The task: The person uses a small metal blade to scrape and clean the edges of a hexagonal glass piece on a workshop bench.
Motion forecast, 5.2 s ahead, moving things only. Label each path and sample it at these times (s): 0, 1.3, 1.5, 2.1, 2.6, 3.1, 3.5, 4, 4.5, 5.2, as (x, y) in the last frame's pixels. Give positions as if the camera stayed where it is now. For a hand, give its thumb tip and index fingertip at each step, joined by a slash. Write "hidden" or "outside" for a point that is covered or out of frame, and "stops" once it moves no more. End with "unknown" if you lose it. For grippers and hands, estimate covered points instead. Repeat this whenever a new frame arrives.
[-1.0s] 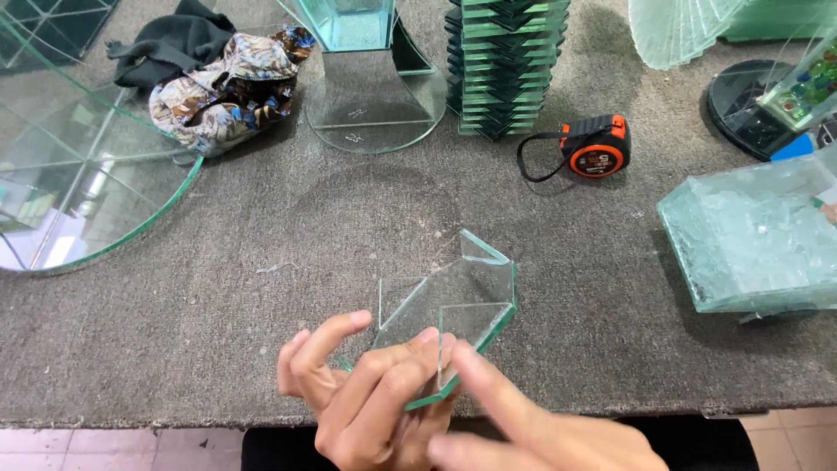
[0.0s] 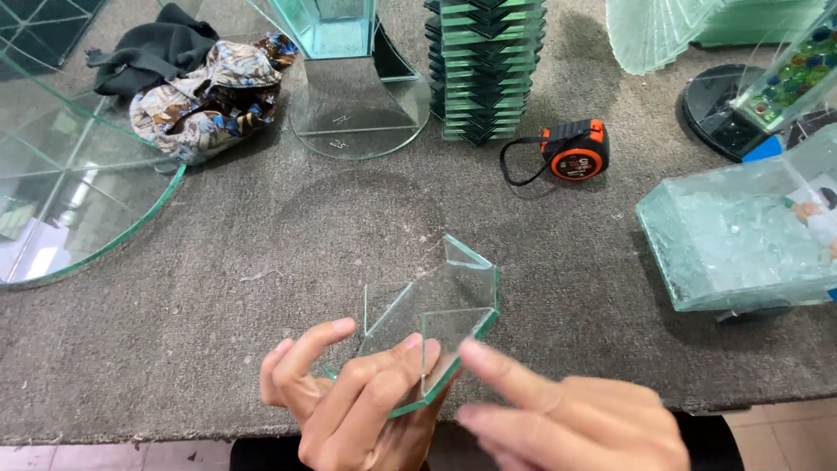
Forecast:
polygonal glass plate with triangular tabs: (420, 332) (419, 334) (420, 334) (419, 332) (416, 335) (456, 377) (470, 388) (443, 360) (492, 465) outside
small metal blade: hidden (512, 338) (508, 345) (496, 350) (558, 406) (603, 448) (590, 441) outside outside outside
left hand: (432, 356)/(430, 365) (438, 357)/(436, 361) (444, 356)/(432, 361) (428, 359)/(431, 360) (427, 361)/(436, 365) outside/(500, 424) outside/(464, 470) (378, 445)/(399, 410) (395, 459)/outside outside/(381, 386)
right hand: (487, 407)/(470, 418) (532, 328)/(518, 315) (527, 337)/(513, 328) (517, 344)/(500, 334) (498, 428)/(472, 406) (619, 441)/(595, 432) (611, 445)/(587, 427) outside outside outside

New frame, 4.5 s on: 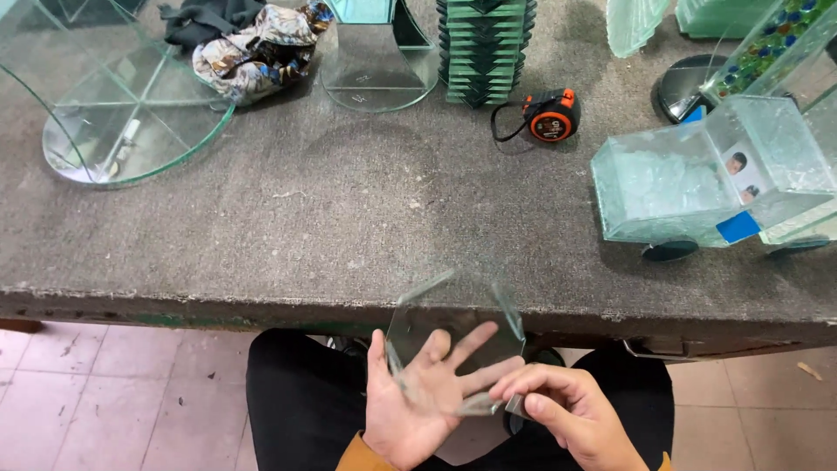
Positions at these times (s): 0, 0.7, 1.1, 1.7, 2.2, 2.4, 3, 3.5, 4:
polygonal glass plate with triangular tabs: (455, 343) (390, 342) (389, 246) (350, 329) (371, 191) (430, 211) (451, 230) stops
small metal blade: (515, 404) (570, 391) (540, 355) (461, 288) (446, 245) (447, 257) (386, 222) (400, 173) (407, 178)
left hand: (382, 328)/(434, 359) (310, 432)/(374, 240) (377, 303)/(370, 166) (274, 264)/(322, 237) (335, 168)/(372, 140) (396, 174)/(440, 166) (393, 94)/(463, 122) (377, 236)/(407, 163) (377, 173)/(408, 158)
right hand: (527, 398)/(509, 400) (581, 387)/(554, 372) (558, 364)/(531, 340) (478, 292)/(467, 281) (458, 236)/(444, 226) (464, 247)/(449, 241) (394, 210)/(383, 219) (410, 168)/(407, 171) (417, 176)/(405, 177)

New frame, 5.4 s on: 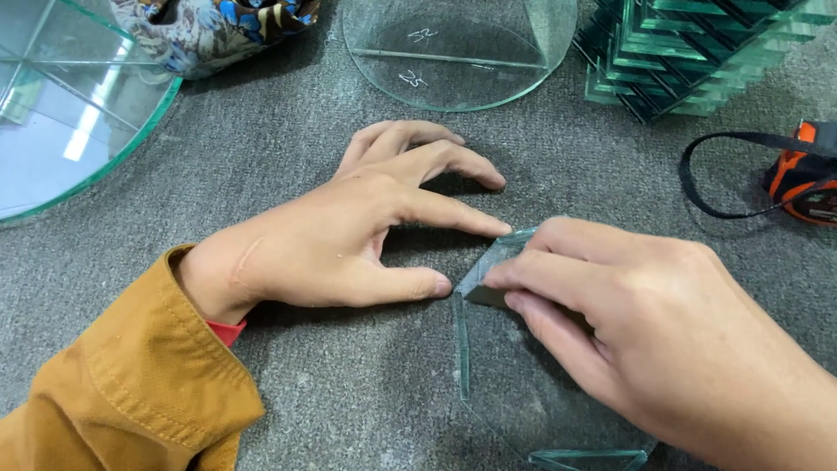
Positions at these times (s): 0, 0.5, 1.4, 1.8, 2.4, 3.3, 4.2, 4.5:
small metal blade: (487, 297) (487, 304) (489, 303) (487, 338) (491, 350) (491, 376) (489, 374) (491, 364)
left hand: (447, 290)/(509, 242) (455, 298)/(510, 243) (457, 298)/(511, 242) (459, 301)/(508, 243) stops
right hand: (516, 305)/(484, 284) (514, 314)/(484, 298) (514, 313)/(482, 293) (517, 349)/(486, 330) (512, 359)/(488, 345) (519, 385)/(501, 379) (516, 381)/(502, 375) (512, 371)/(493, 358)

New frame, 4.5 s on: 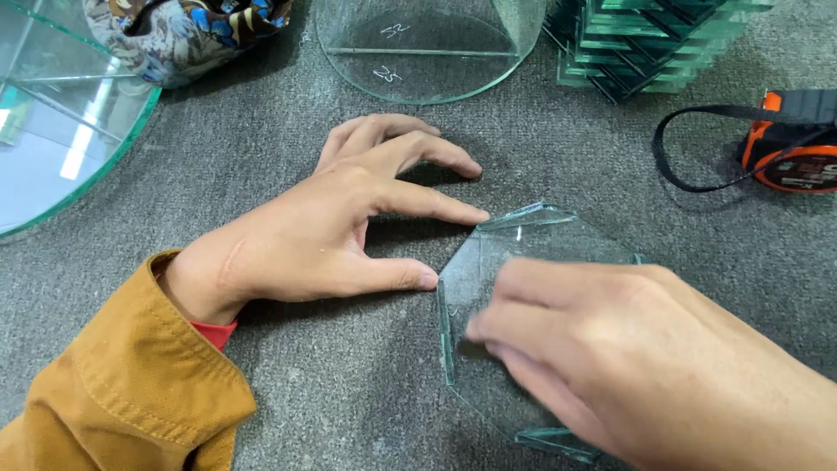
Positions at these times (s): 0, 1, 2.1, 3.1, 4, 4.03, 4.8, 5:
small metal blade: (473, 348) (474, 357) (473, 367) (467, 339) (467, 309) (466, 297) (460, 308) (458, 292)
right hand: (493, 353)/(476, 342) (499, 363)/(473, 350) (504, 370)/(479, 357) (492, 350)/(469, 331) (490, 319)/(474, 301) (490, 312)/(472, 294) (481, 328)/(482, 319) (475, 304)/(465, 295)

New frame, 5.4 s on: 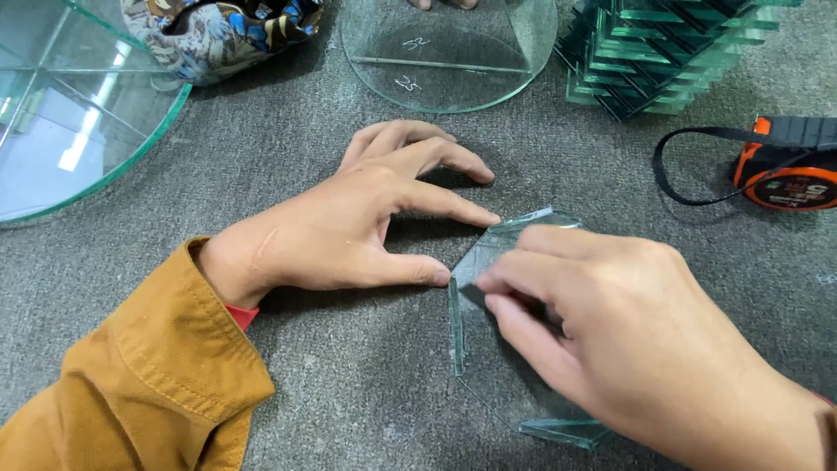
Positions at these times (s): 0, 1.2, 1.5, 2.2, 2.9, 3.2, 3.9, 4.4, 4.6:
small metal blade: (473, 294) (515, 167) (550, 187) (660, 250) (477, 315) (468, 333) (476, 360) (474, 365) (469, 354)
left hand: (453, 285)/(497, 231) (438, 201)/(428, 180) unknown
right hand: (492, 303)/(485, 300) (542, 178)/(525, 168) (562, 207)/(547, 200) (670, 246)/(641, 232) (497, 324)/(477, 300) (481, 336)/(473, 327) (487, 374)/(475, 358) (482, 372)/(471, 363) (479, 358)/(470, 353)

